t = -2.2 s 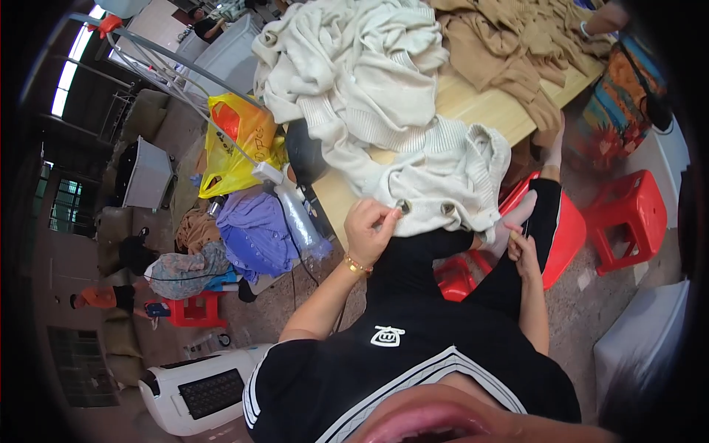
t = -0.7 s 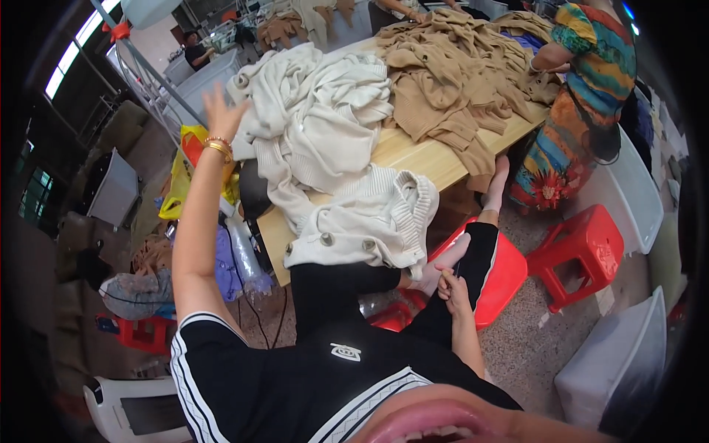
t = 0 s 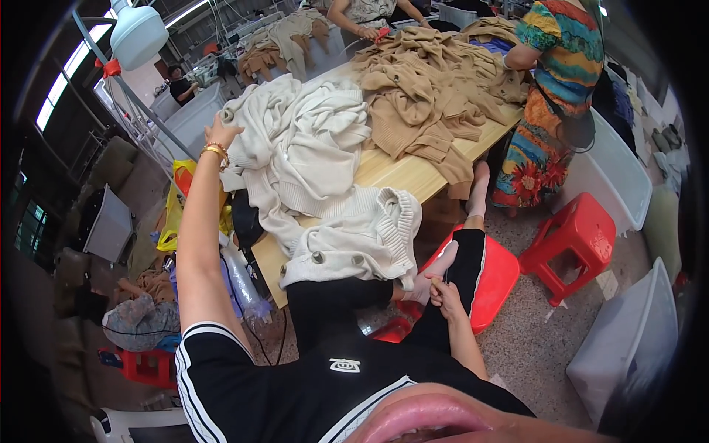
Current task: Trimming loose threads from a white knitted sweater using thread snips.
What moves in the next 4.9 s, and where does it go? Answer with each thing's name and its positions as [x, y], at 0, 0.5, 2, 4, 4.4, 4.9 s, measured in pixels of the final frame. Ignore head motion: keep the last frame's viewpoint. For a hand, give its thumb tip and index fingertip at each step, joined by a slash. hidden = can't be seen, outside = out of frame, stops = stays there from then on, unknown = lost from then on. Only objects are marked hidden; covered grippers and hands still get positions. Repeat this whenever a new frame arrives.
white knitted sweater with buttons: [349, 236] [349, 236] [350, 229] [344, 236] [336, 251] [328, 256]
metal thread snips: [438, 285] [436, 287] [439, 288] [344, 284] [350, 280] [346, 269]
left hand: [242, 128]/[213, 112] [372, 153]/[370, 123] [353, 279]/[367, 261] [315, 272]/[315, 263] [300, 262]/[303, 255] [317, 271]/[314, 261]
right hand: [433, 279]/[425, 277] [432, 279]/[424, 278] [434, 283]/[427, 281] [330, 287]/[327, 264] [336, 280]/[329, 253] [329, 266]/[326, 256]

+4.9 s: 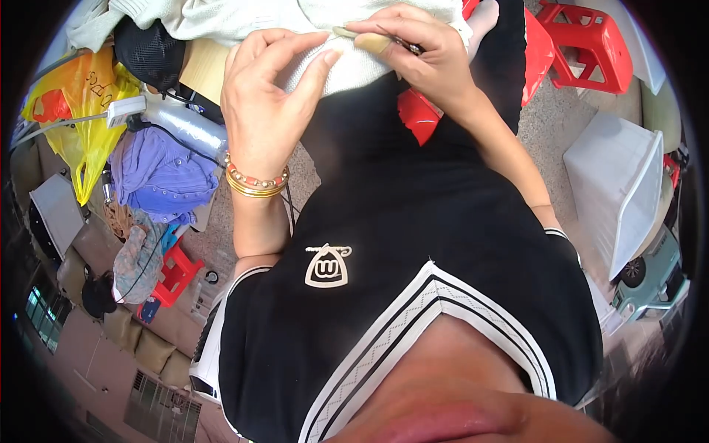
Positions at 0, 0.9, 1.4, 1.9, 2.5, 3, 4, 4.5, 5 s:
white knitted sweater with buttons: [332, 24] [347, 49] [342, 51] [323, 48] [343, 49] [365, 47] [327, 76] [304, 77] [297, 73]
metal thread snips: [403, 44] [389, 51] [381, 40] [377, 43] [465, 29] [434, 43] [345, 62] [340, 68] [347, 68]
left hand: [333, 58]/[320, 41] [327, 27]/[322, 24] [330, 31]/[316, 29] [296, 48]/[290, 43] [257, 99]/[270, 85] [330, 70]/[321, 40] [297, 64]/[295, 53] [255, 75]/[256, 64] [303, 82]/[297, 58]
right hand: [360, 43]/[351, 25] [387, 58]/[389, 25] [371, 46]/[363, 14] [371, 51]/[367, 22] [440, 34]/[439, 11] [421, 59]/[411, 23] [362, 73]/[332, 36] [354, 73]/[330, 51] [342, 80]/[316, 41]

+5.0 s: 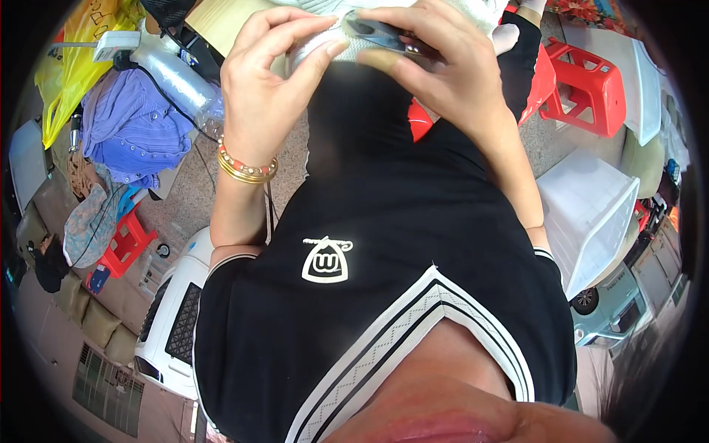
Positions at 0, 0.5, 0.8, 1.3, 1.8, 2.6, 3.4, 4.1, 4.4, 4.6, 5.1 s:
white knitted sweater with buttons: [332, 31] [361, 34] [365, 35] [371, 31] [363, 32] outside [333, 26] [348, 39] [351, 42] [344, 37] [349, 47]
metal thread snips: [393, 40] [410, 21] [412, 20] [415, 22] [403, 29] [380, 14] [435, 33] [410, 56] [407, 38] [402, 45] [395, 38]
left hand: [330, 44]/[333, 17] [345, 24]/[349, 6] [351, 23]/[349, 9] [347, 12]/[340, 3] [342, 11]/[335, 5] [344, 15]/[331, 11] [266, 45]/[282, 31] [298, 31]/outside [314, 31]/[319, 5] [344, 44]/[333, 18] [342, 32]/[336, 20]
right hand: [382, 50]/[373, 3] [383, 18]/[379, 0] [382, 16]/outside [407, 41]/outside [411, 43]/[408, 4] [405, 32]/[411, 22] [403, 44]/[405, 19] [410, 63]/outside [406, 49]/outside [400, 48]/[372, 2] [390, 49]/[382, 0]

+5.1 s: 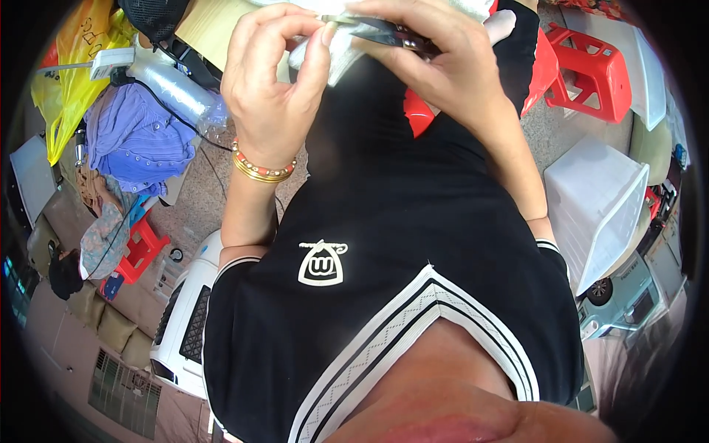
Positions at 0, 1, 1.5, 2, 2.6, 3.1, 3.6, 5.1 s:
white knitted sweater with buttons: [339, 47] [342, 46] [338, 49] [337, 45] [336, 36] [349, 26] [340, 29] [340, 43]
metal thread snips: [384, 33] [372, 32] [368, 32] [366, 27] [372, 19] [375, 15] [369, 18] [383, 35]
left hand: [331, 31]/[323, 20] [327, 28]/[316, 24] [321, 30]/[306, 22] [320, 41]/[312, 25] [308, 27]/[308, 11] [321, 20]/[318, 14] [323, 23]/[314, 17] [314, 26]/[306, 19]
right hand: [381, 45]/outside [376, 44]/[389, 4] [366, 46]/[384, 13] [377, 38]/[377, 7] [385, 30]/[385, 10] [390, 27]/[382, 13] [374, 33]/[366, 1] [393, 53]/[396, 9]

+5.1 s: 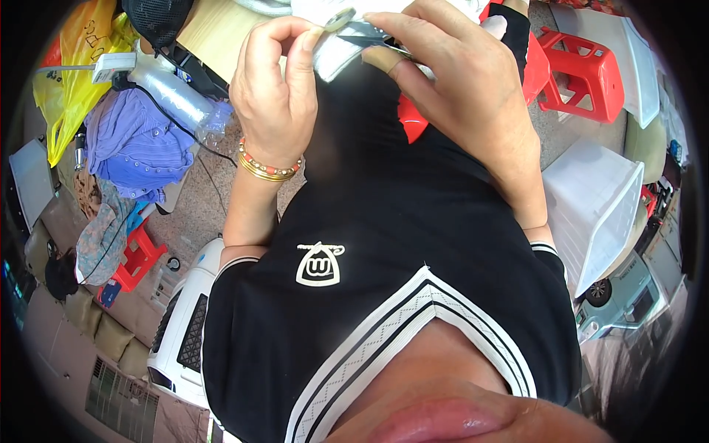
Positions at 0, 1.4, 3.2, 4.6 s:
white knitted sweater with buttons: [335, 50] [333, 40] [364, 37] [374, 66]
metal thread snips: [374, 41] [355, 25] [466, 95] [457, 102]
left hand: [310, 34]/[302, 28] [324, 34]/[314, 28] [233, 69]/[208, 77] [268, 108]/[299, 103]
right hand: [384, 58]/[385, 17] [376, 40]/[381, 12] [460, 96]/[459, 78] [426, 111]/[433, 77]

